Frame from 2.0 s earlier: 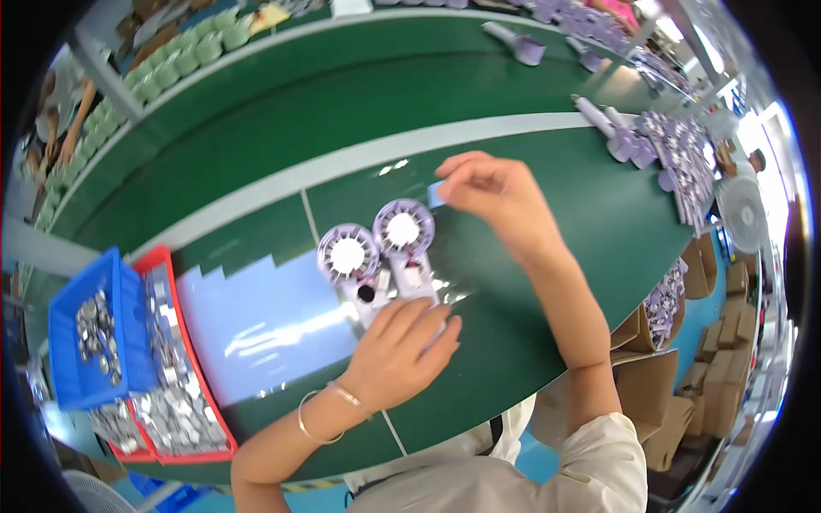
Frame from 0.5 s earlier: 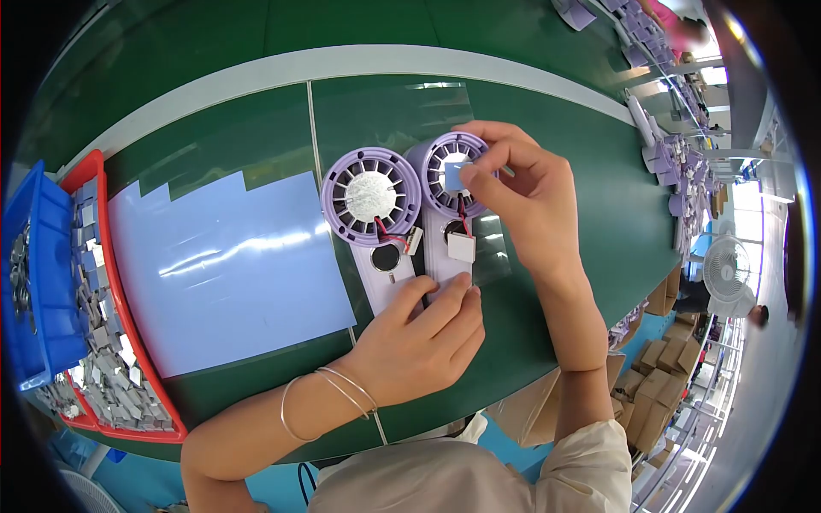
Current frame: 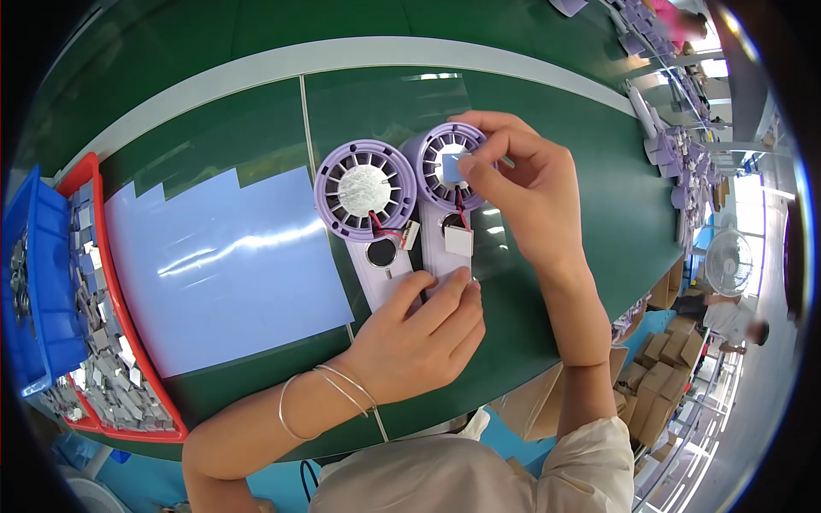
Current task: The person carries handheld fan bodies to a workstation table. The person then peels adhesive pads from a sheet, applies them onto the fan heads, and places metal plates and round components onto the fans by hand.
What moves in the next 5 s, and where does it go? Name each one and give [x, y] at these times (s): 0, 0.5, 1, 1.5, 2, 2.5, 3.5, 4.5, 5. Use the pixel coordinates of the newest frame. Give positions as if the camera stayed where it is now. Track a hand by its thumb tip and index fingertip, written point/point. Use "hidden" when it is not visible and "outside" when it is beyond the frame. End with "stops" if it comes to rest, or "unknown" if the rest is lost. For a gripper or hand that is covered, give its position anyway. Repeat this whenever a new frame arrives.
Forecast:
left hand: [461, 323]/[462, 309] [461, 326]/[462, 308] [461, 325]/[466, 308] [478, 348]/[488, 317] [61, 416]/[50, 413] [56, 364]/[44, 366] [369, 431]/[383, 421] [357, 430]/[374, 419] [359, 428]/[373, 419]
right hand: [465, 168]/[468, 173] [457, 172]/[472, 171] [466, 152]/[478, 126] [527, 104]/[520, 96] [536, 103]/[532, 93] [535, 108]/[534, 96] [233, 204]/[244, 185] [231, 172]/[238, 150] [196, 220]/[191, 194]

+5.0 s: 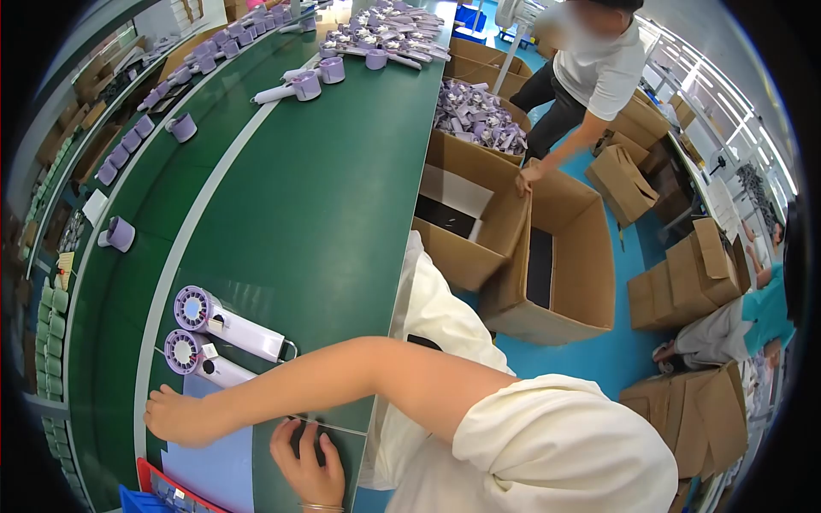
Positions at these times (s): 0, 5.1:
left hand: [321, 440]/[313, 428] [299, 442]/[293, 432]
right hand: [182, 427]/[172, 421] [269, 197]/[267, 189]

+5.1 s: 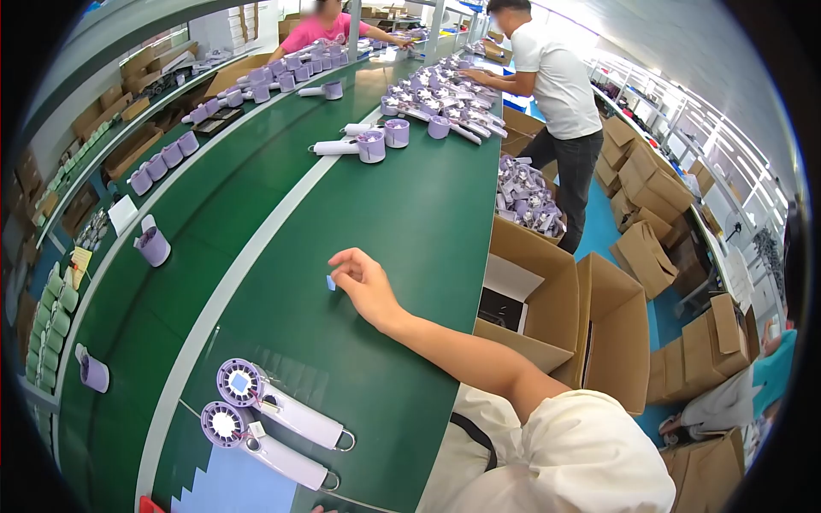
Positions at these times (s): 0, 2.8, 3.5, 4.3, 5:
blue square adhesive pad: [331, 282] [301, 348] [325, 495] [279, 474] [227, 431]
left hand: outside outside [324, 504]/[318, 492] [289, 488]/[266, 475] [327, 475]/[313, 463]
right hand: [335, 274]/[333, 264] [306, 344]/[301, 330] [331, 491]/[305, 484] [288, 470]/[279, 467] [226, 428]/[223, 423]

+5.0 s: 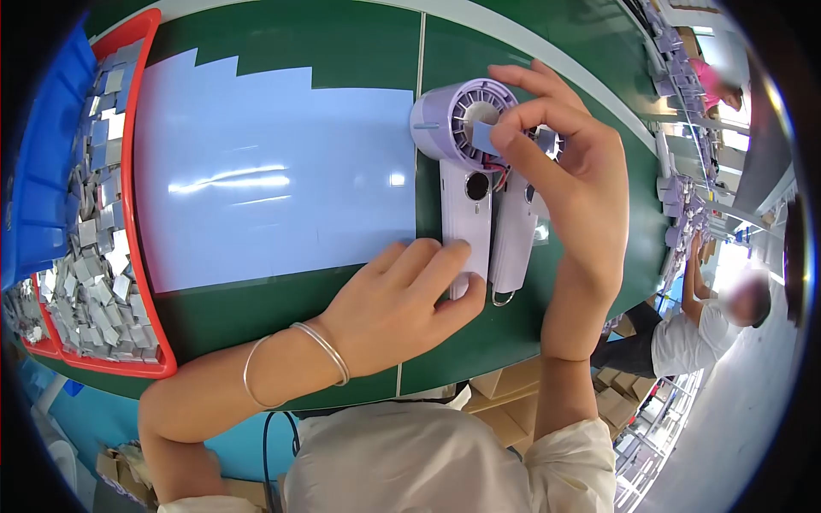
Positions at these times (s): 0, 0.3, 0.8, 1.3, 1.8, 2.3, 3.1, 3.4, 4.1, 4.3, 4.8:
right hand: [501, 141]/[501, 131] [501, 136]/[497, 136] [486, 131]/[487, 129] [498, 127]/[498, 126] [499, 125]/[498, 125] [503, 122]/[506, 116] [502, 121]/[506, 117] [502, 122]/[507, 119] [503, 114]/[509, 110] [509, 106]/[518, 98] [512, 125]/[524, 99]

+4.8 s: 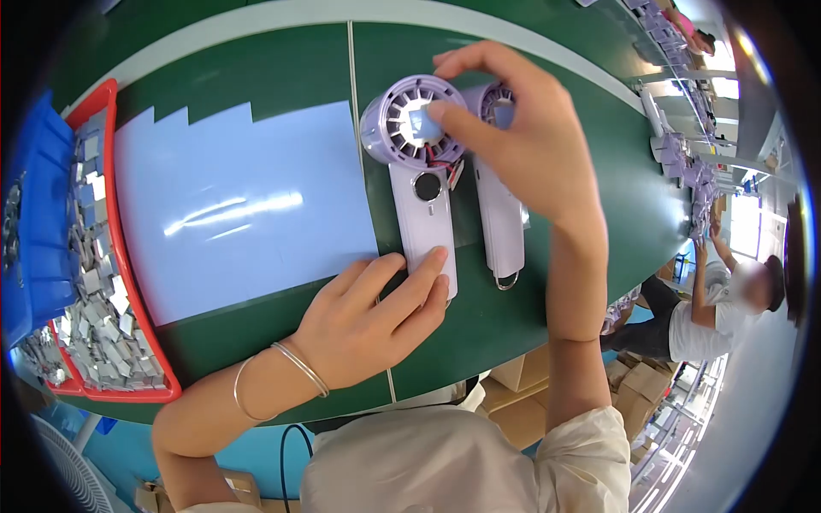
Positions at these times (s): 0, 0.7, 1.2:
left hand: [410, 300]/[433, 286] [169, 317]/[148, 291] [36, 220]/[35, 185]
right hand: [447, 110]/[456, 80] [556, 133]/[561, 112] [560, 136]/[567, 117]

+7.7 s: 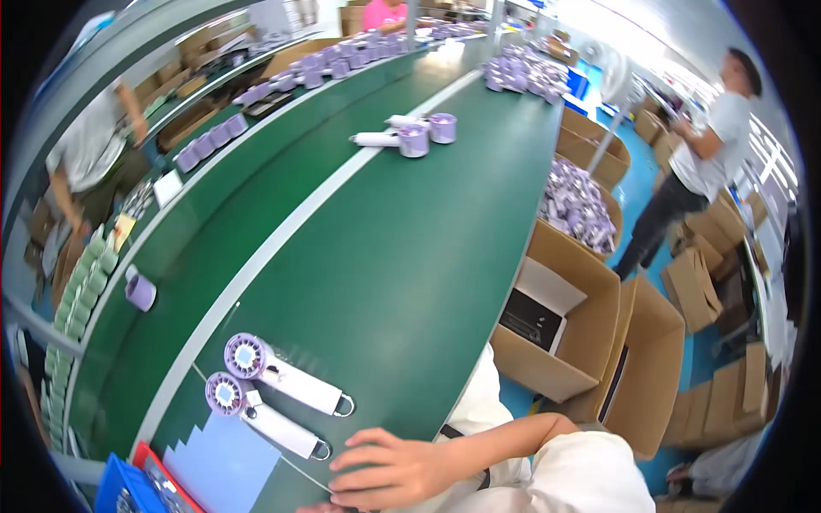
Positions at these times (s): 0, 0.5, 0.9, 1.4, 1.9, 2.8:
small silver metal plate: hidden hidden [265, 362] [248, 349] [249, 350] [242, 354]
left hand: outside/[317, 510] [340, 483]/[334, 464] [321, 443]/[292, 422] [314, 409]/[305, 403] [311, 407]/[312, 410] [316, 409]/[300, 396]
right hand: [362, 500]/[347, 490] [354, 473]/[332, 475] [279, 367]/[258, 355] [260, 347]/[239, 341] stops

